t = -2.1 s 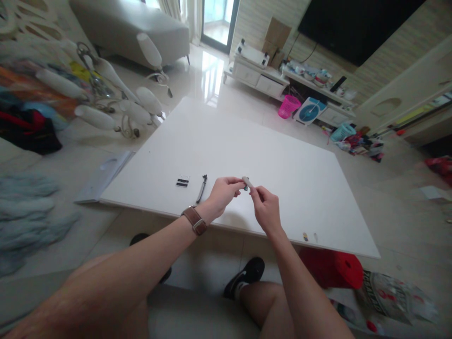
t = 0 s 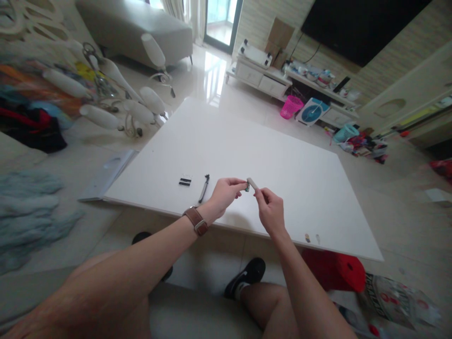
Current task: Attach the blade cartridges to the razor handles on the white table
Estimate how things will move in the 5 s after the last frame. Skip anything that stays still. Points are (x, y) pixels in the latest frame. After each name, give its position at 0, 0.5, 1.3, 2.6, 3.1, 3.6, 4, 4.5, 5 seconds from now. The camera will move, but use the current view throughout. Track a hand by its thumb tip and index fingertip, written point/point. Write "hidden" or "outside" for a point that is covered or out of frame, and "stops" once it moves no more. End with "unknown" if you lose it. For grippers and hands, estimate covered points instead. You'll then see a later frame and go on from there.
small beige cleaning brush: (254, 186) (255, 187) (252, 186) (253, 187) (249, 188) (240, 197) (239, 201) stops
green and black blade cartridge: (248, 186) (247, 186) (248, 184) (246, 179) (244, 176) (235, 174) (241, 177) stops
left hand: (249, 185)/(248, 186) (249, 185)/(248, 187) (250, 184)/(250, 184) (246, 180)/(245, 180) (244, 178)/(243, 178) (236, 174)/(233, 174) (242, 177)/(239, 178) (241, 175)/(236, 177) (242, 175)/(236, 175)
right hand: (256, 190)/(255, 202) (257, 190)/(256, 202) (254, 189)/(252, 200) (255, 190)/(253, 202) (252, 192)/(248, 200) (244, 198)/(242, 209) (245, 205)/(238, 203) (247, 205)/(243, 206) (244, 209)/(241, 209)

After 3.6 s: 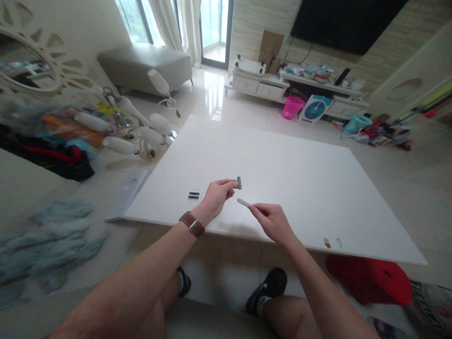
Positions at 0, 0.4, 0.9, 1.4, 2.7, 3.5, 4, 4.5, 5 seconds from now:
small beige cleaning brush: (248, 205) (249, 209) (251, 210) (248, 212) (257, 225) stops
green and black blade cartridge: (239, 183) (246, 185) (244, 184) (244, 183) (255, 198) (258, 195) (260, 198) (260, 192) (259, 194)
left hand: (241, 183)/(238, 183) (247, 186)/(244, 186) (246, 184)/(241, 186) (246, 183)/(240, 184) (260, 204)/(256, 198) (257, 199)/(260, 197) (255, 203)/(262, 202) (258, 197)/(261, 196) (260, 198)/(260, 197)
right hand: (251, 206)/(251, 217) (255, 212)/(248, 211) (258, 212)/(254, 213) (255, 217)/(252, 217) (257, 196)/(257, 198) (259, 198)/(263, 194) (260, 203)/(262, 196) (261, 196)/(267, 191) (260, 200)/(260, 199)

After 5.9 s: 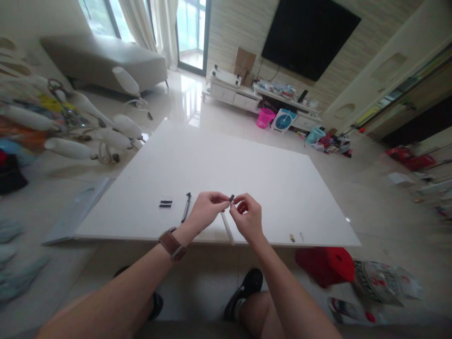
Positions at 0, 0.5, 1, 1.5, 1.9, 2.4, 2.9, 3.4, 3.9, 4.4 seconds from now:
green and black blade cartridge: (232, 199) (231, 206) (232, 202) (229, 198) (221, 210) (225, 202) (230, 207) (230, 206) (202, 229) (280, 207)
left hand: (231, 204)/(232, 203) (232, 208)/(232, 207) (232, 206)/(232, 206) (229, 204)/(230, 204) (227, 194)/(226, 201) (229, 198)/(228, 203) (229, 200)/(228, 204) (228, 197)/(224, 206) (223, 194)/(218, 206) (217, 192)/(220, 198)
right hand: (231, 205)/(233, 205) (232, 207)/(235, 208) (232, 202)/(230, 205) (230, 207)/(230, 197) (230, 205)/(229, 208) (228, 205)/(227, 204) (229, 205)/(227, 205) (229, 204)/(226, 203) (222, 205)/(218, 206) (282, 203)/(279, 205)

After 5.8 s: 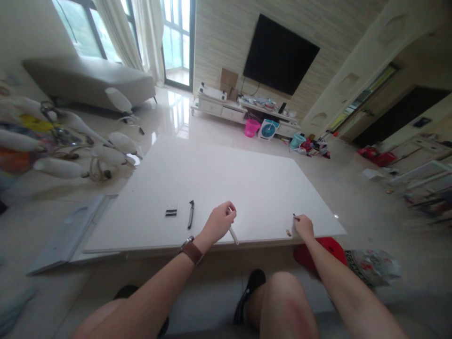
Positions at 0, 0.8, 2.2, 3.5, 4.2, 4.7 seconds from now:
pack of two black blade cartridges: (171, 213) (171, 213) (186, 211) (223, 216) stops
left hand: (235, 213)/(236, 215) (230, 201)/(232, 205) (205, 191)/(207, 187) (228, 207)/(229, 208) (226, 208)/(229, 211) (225, 207)/(229, 213)
right hand: (296, 219)/(293, 220) (198, 200)/(195, 205) (184, 205)/(187, 201) (229, 210)/(227, 211) stops

